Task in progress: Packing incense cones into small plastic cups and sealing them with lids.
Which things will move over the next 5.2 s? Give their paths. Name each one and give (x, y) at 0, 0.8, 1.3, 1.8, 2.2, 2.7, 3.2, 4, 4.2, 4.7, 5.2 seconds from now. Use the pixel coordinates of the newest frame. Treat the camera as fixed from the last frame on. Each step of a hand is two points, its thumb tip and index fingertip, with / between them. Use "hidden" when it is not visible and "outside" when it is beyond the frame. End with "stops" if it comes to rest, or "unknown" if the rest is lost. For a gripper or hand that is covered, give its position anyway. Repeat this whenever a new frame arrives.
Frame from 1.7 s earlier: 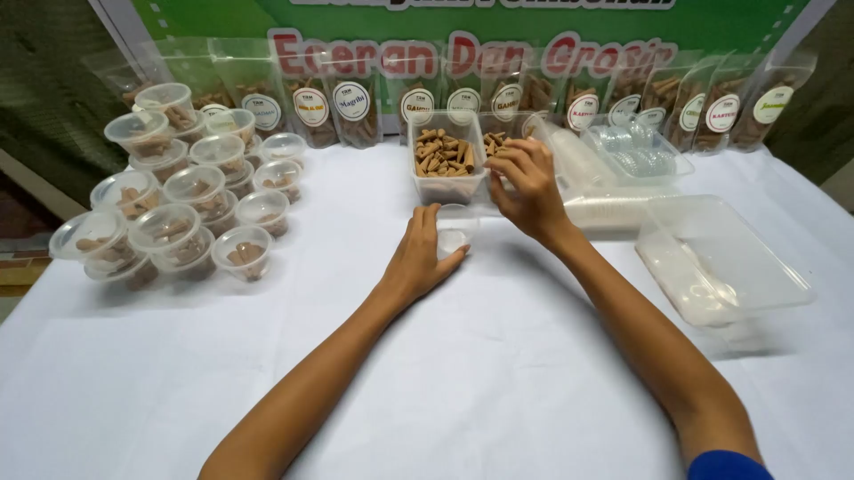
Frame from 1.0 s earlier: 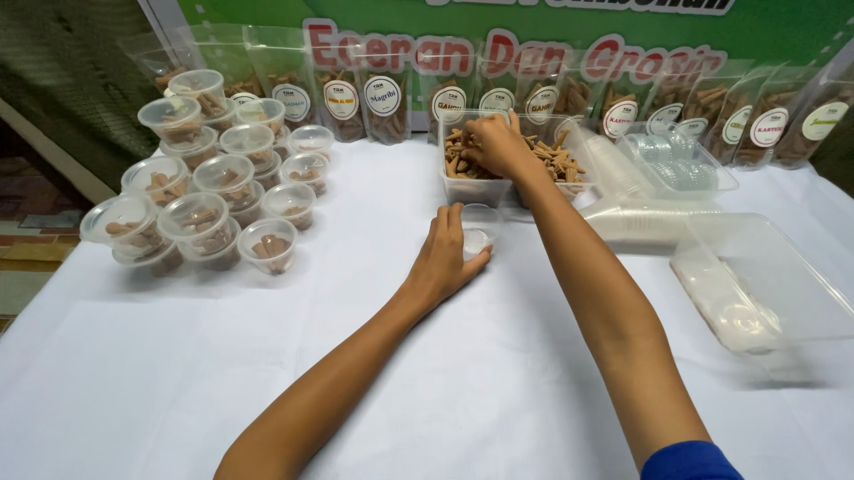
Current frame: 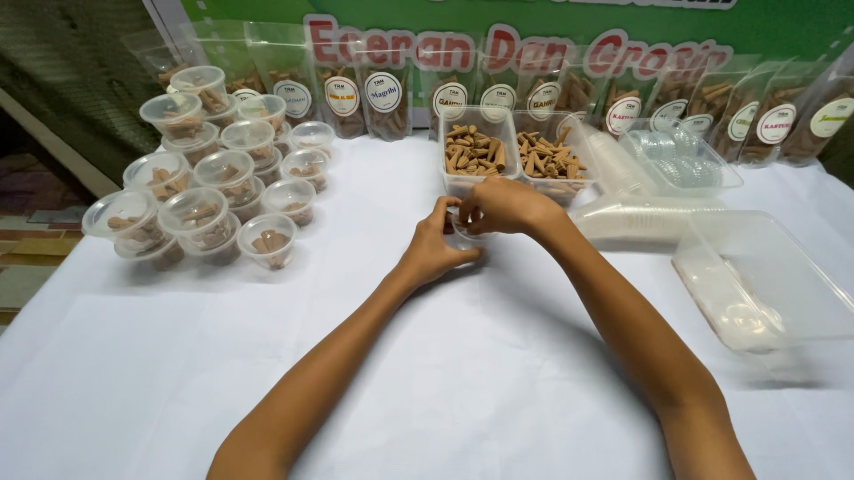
brown incense cone: hidden hidden hidden hidden (463, 172) (465, 149) (476, 224) (475, 233) stops
right hand: (472, 232)/(462, 227) (479, 212)/(472, 205) (475, 174)/(470, 163) (456, 180)/(450, 169) (462, 179)/(459, 176) (467, 156)/(463, 146) (492, 229)/(476, 213) (484, 243)/(476, 234) (480, 242)/(476, 232) (481, 241)/(475, 230) (478, 194)/(480, 192)

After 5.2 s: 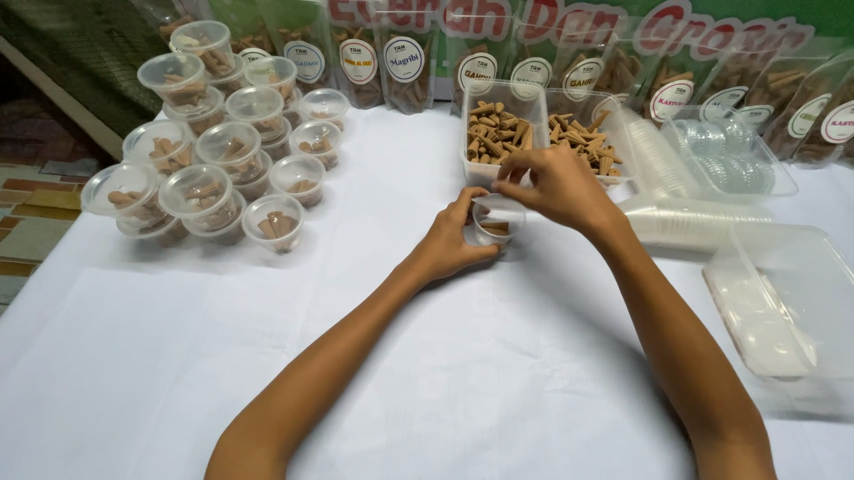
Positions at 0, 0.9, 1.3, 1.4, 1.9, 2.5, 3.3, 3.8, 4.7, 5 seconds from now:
brown incense cone: hidden (476, 146) (490, 221) (487, 220) (487, 223) (492, 227) (493, 229) (494, 228) stops
right hand: (497, 183)/(500, 181) (471, 147)/(483, 140) (492, 226)/(493, 220) (489, 227)/(483, 219) (496, 231)/(483, 220) (500, 234)/(487, 230) (500, 237)/(491, 233) (508, 236)/(496, 229) (498, 152)/(496, 142) (483, 154)/(473, 142)

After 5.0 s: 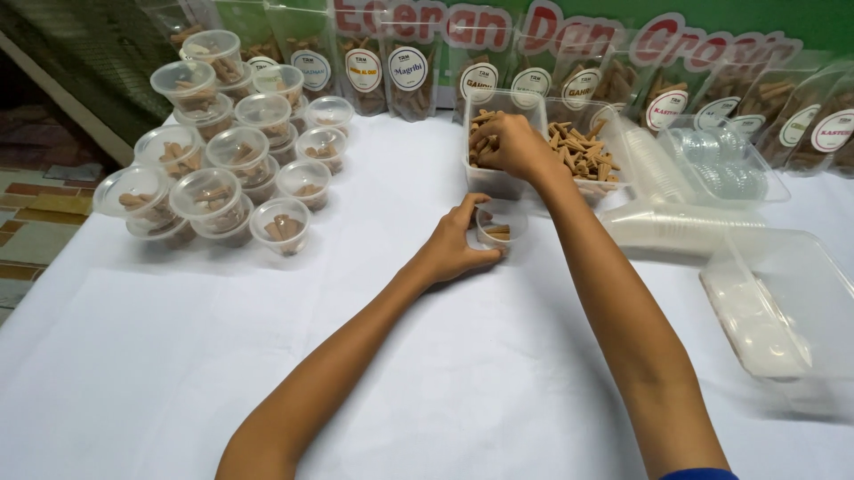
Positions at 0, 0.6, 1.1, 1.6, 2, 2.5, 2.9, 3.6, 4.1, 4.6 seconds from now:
brown incense cone: hidden (489, 163) (492, 223) (492, 225) (493, 224) (498, 224) (498, 224) hidden hidden hidden
brown incense cone: hidden hidden hidden hidden hidden hidden hidden (506, 212) (490, 229) (489, 227)
right hand: (484, 160)/(474, 149) (486, 167)/(481, 153) (497, 230)/(490, 215) (504, 227)/(495, 219) (501, 225)/(493, 213) (478, 151)/(476, 142) (497, 152)/(484, 142) (500, 223)/(499, 199) (497, 237)/(489, 229) (494, 234)/(490, 228)

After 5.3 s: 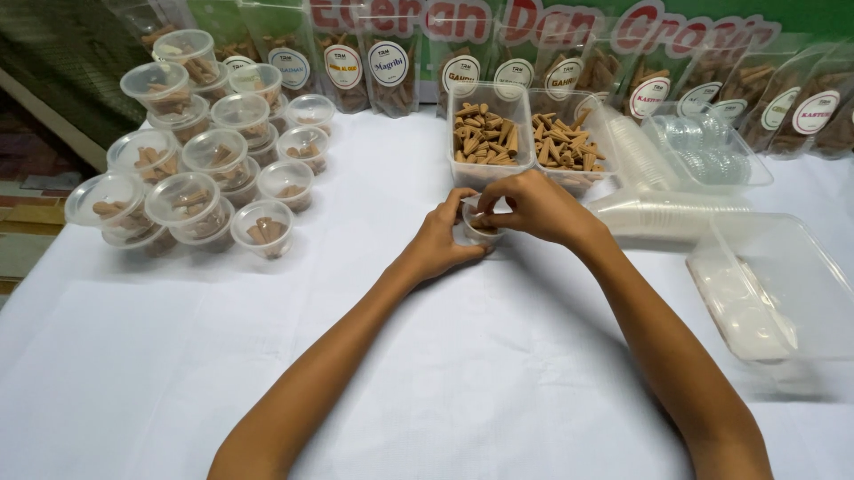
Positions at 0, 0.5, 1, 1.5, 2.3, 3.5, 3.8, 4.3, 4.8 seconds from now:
brown incense cone: hidden hidden hidden hidden (476, 167) (477, 219) (480, 221) stops
right hand: (487, 224)/(482, 214) (488, 227)/(483, 218) (500, 151)/(495, 135) (476, 140)/(469, 134) (482, 181)/(480, 169) (483, 228)/(484, 224) (485, 225)/(486, 215) (489, 148)/(479, 137) (464, 145)/(462, 137)

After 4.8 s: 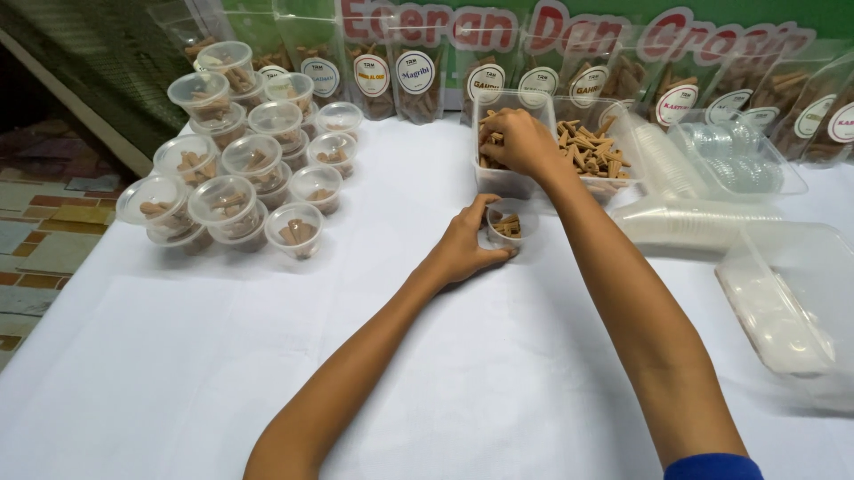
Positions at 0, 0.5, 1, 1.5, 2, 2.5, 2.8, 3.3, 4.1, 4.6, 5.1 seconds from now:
small clear plastic cup: (508, 224) (511, 226) (505, 227) (507, 228) (509, 226) (514, 227) (530, 232) (612, 261) (657, 280) stops
brown incense cone: hidden (498, 148) (500, 220) (508, 221) (511, 219) (530, 227) (530, 227) hidden hidden hidden hidden
left hand: (510, 257)/(500, 204) (513, 257)/(502, 204) (515, 259)/(505, 203) (513, 258)/(504, 204) (514, 258)/(505, 204) (509, 257)/(510, 192) (520, 263)/(511, 194) (606, 290)/(595, 223) (646, 310)/(644, 240) stops
right hand: (485, 151)/(484, 144) (495, 151)/(502, 141) (505, 224)/(501, 214) (517, 225)/(514, 213) (531, 222)/(518, 210) (532, 219)/(528, 208) (557, 235)/(554, 225) (638, 275)/(634, 266) (791, 266)/(802, 247) (788, 294)/(764, 270) (773, 266)/(791, 283)

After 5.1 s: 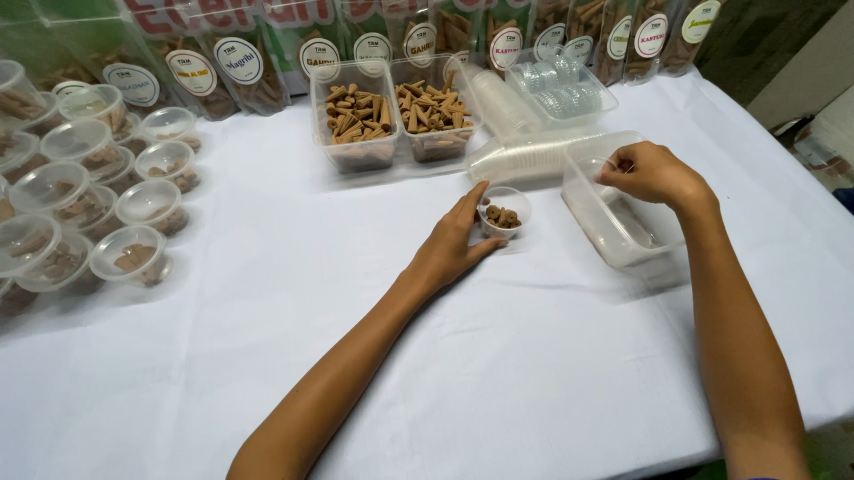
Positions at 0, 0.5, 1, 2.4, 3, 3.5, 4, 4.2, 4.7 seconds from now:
small clear plastic cup: (503, 213) (483, 217) (397, 213) (388, 216) stops
round clear plastic lid: (603, 176) (591, 129) (450, 133) (365, 165) (371, 175) (359, 163) (357, 162) (366, 171) (360, 167)
left hand: (505, 243)/(486, 181) (482, 249)/(463, 178) (398, 244)/(369, 174) (370, 170)/(372, 176) (378, 176)/(379, 181) (363, 160)/(369, 170) (361, 158)/(364, 167) (375, 165)/(375, 173) (370, 161)/(370, 171)
right hand: (599, 176)/(615, 187) (583, 114)/(584, 126) (460, 114)/(456, 123) (394, 138)/(386, 150) (388, 147)/(390, 173) (384, 152)/(387, 187) (388, 154)/(388, 182) (386, 150)/(388, 176) (385, 152)/(390, 188)

